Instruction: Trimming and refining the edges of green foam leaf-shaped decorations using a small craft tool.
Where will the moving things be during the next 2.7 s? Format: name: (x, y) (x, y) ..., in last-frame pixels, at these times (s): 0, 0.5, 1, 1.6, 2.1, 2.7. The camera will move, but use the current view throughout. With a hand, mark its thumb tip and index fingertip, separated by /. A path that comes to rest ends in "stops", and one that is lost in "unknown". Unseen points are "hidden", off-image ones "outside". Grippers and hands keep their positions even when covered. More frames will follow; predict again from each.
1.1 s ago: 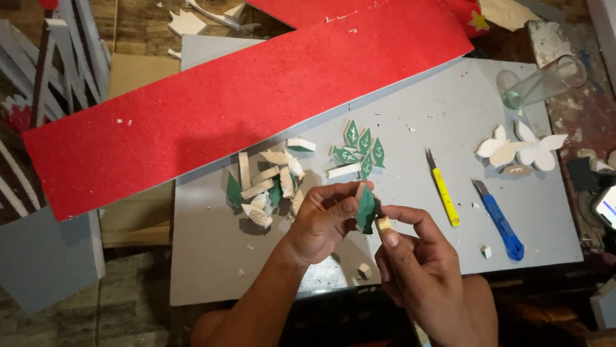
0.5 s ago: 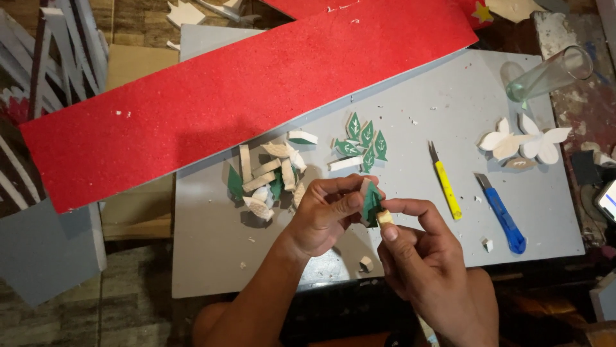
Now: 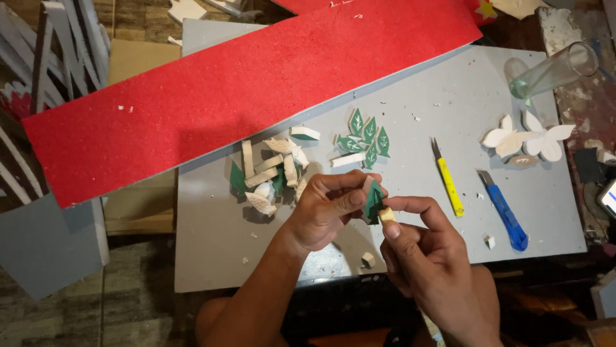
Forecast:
right hand: (391, 225)/(385, 204) (390, 225)/(380, 209) (389, 234)/(379, 217) (399, 232)/(384, 211) (395, 222)/(382, 198) (391, 233)/(380, 209)

